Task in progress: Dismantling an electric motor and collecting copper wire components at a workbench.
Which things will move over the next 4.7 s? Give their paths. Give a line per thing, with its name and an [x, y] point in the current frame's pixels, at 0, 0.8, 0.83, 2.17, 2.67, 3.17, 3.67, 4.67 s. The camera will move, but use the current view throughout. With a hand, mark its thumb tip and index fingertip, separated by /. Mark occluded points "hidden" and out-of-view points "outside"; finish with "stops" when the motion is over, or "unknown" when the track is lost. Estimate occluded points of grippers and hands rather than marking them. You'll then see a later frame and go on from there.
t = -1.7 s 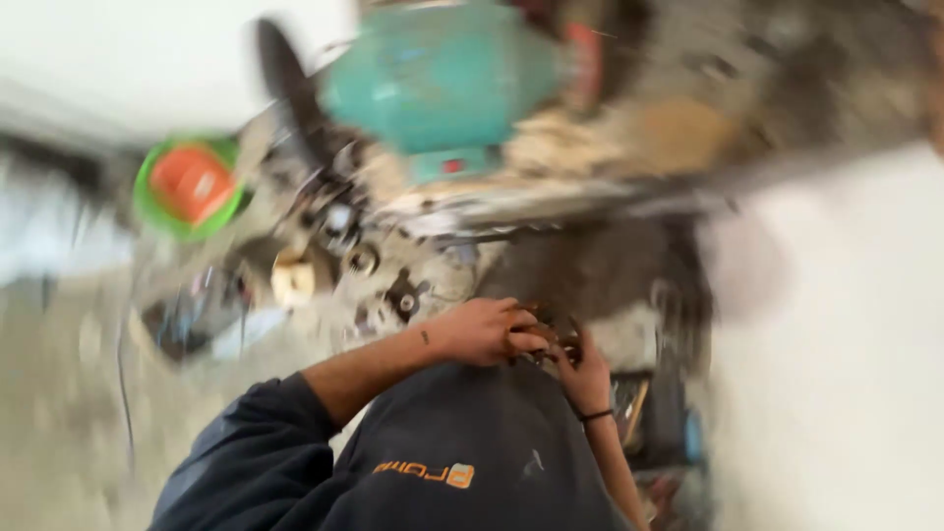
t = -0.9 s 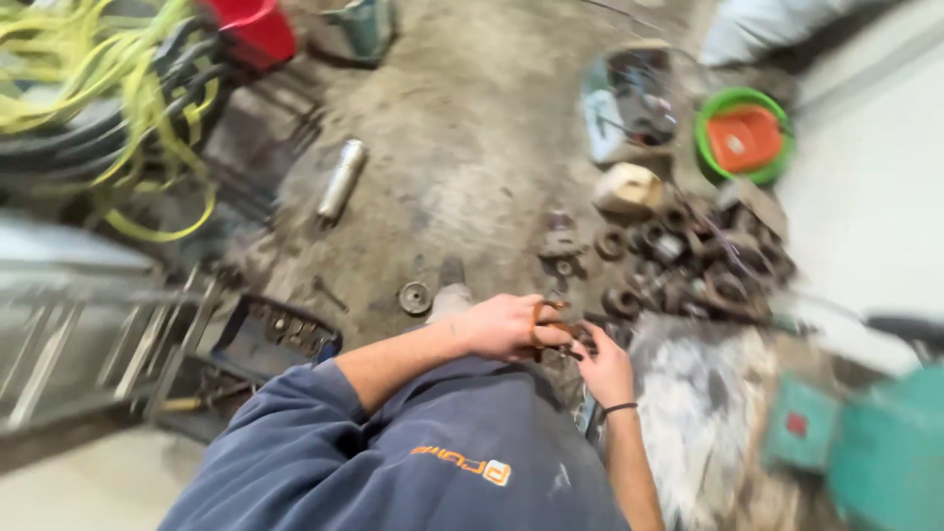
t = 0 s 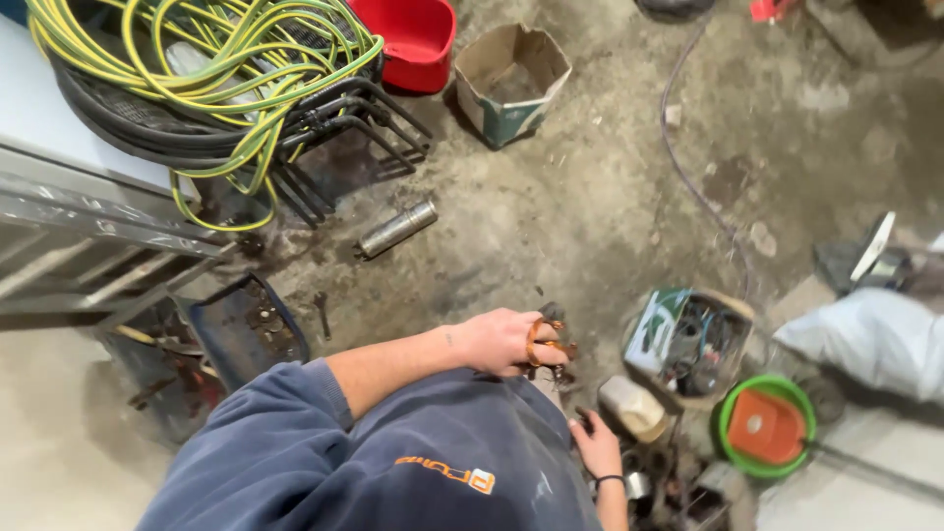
bundle of copper wire coils: [549, 345] [439, 111] [429, 102] hidden hidden outside outside hidden
orange bucket with copper scraps: hidden outside outside outside outside outside outside [502, 214]
left hand: [525, 371]/[564, 362] [450, 128]/[460, 104] [440, 119]/[450, 93] unknown
right hand: [571, 419]/[579, 407] [584, 144]/[585, 133] [579, 141]/[578, 131] outside outside outside outside [535, 134]/[533, 133]

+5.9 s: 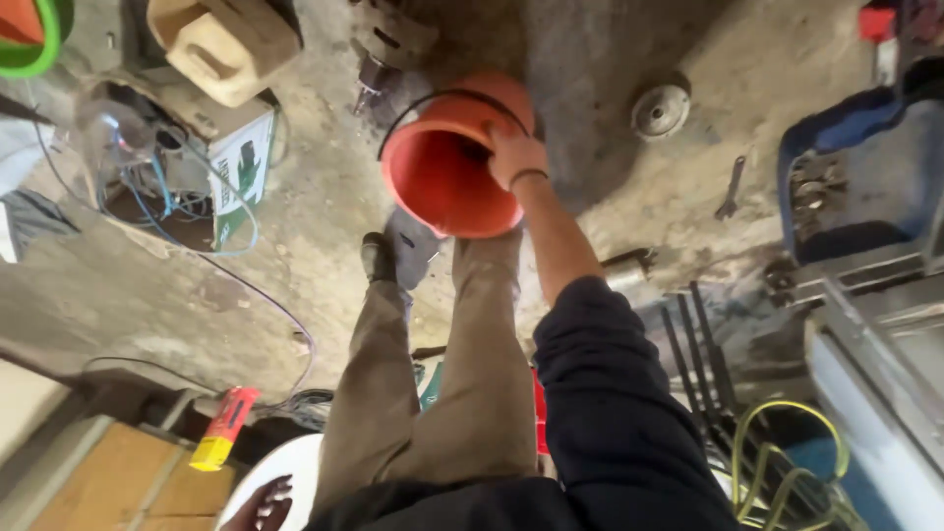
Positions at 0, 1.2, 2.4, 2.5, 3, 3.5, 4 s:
orange bucket with copper scraps: [457, 159] [459, 135] stops
left hand: [292, 496]/[287, 475] [269, 215]/[271, 185] unknown
right hand: [496, 154]/[491, 127] [546, 425]/[554, 405] outside unknown

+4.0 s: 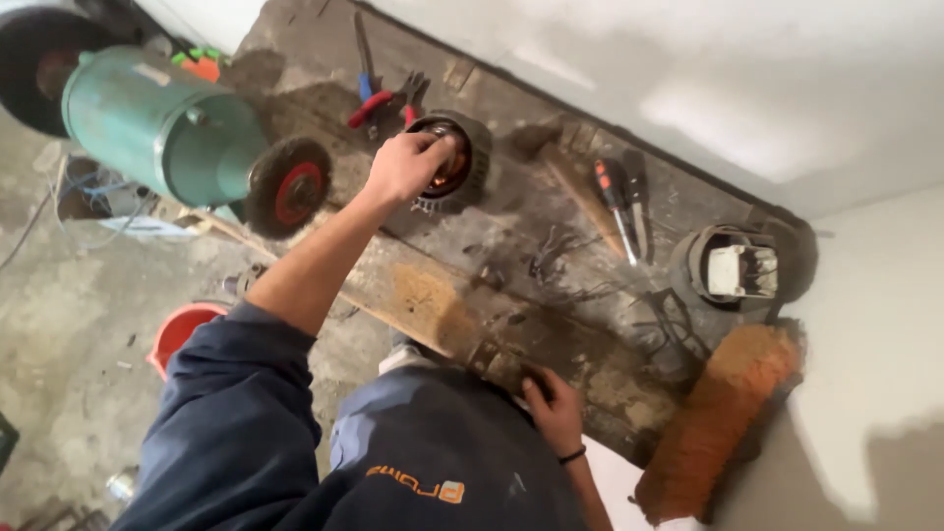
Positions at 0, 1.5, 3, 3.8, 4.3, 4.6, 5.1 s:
finned motor stator with copper windings: [445, 159] [402, 293] [423, 305] [414, 308] [385, 303] [392, 297] [416, 306]
red-handled pliers: [392, 102] [392, 102] [392, 102] [392, 102] [383, 108] [422, 143] [573, 319]
left hand: [450, 142]/[442, 158] [372, 311]/[383, 286] [384, 353]/[407, 312] [384, 350]/[402, 306] [381, 342]/[404, 295] [380, 341]/[405, 299] [376, 351]/[420, 282]
right hand: [527, 384]/[527, 369] [402, 311]/[404, 287] [469, 330]/[478, 319] [404, 237]/[423, 198] [360, 116]/[410, 75] [412, 126]/[415, 144] [529, 347]/[532, 309]

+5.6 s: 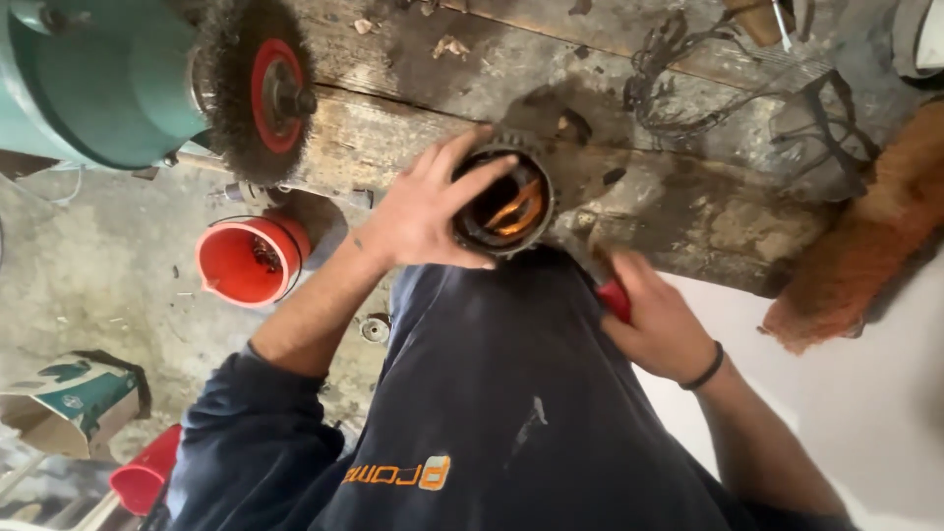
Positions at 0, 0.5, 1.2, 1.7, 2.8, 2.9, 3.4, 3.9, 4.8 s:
red-handled pliers: [602, 283] [511, 266] [496, 261] [493, 256] [505, 265] [508, 259] [501, 261] [515, 266] [507, 260]
left hand: [484, 270]/[509, 158] [481, 266]/[497, 165] [480, 262]/[492, 158] [477, 262]/[494, 156] [475, 257]/[493, 155] [475, 258]/[496, 156] [526, 151]/[533, 120] [521, 140]/[525, 127] [519, 140]/[524, 126]
right hand: [606, 320]/[600, 249] [565, 296]/[571, 225] [536, 306]/[557, 244] [536, 313]/[558, 237] [525, 314]/[548, 243] [523, 314]/[549, 254] [525, 313]/[547, 254] [532, 306]/[547, 268] [532, 308]/[549, 276]

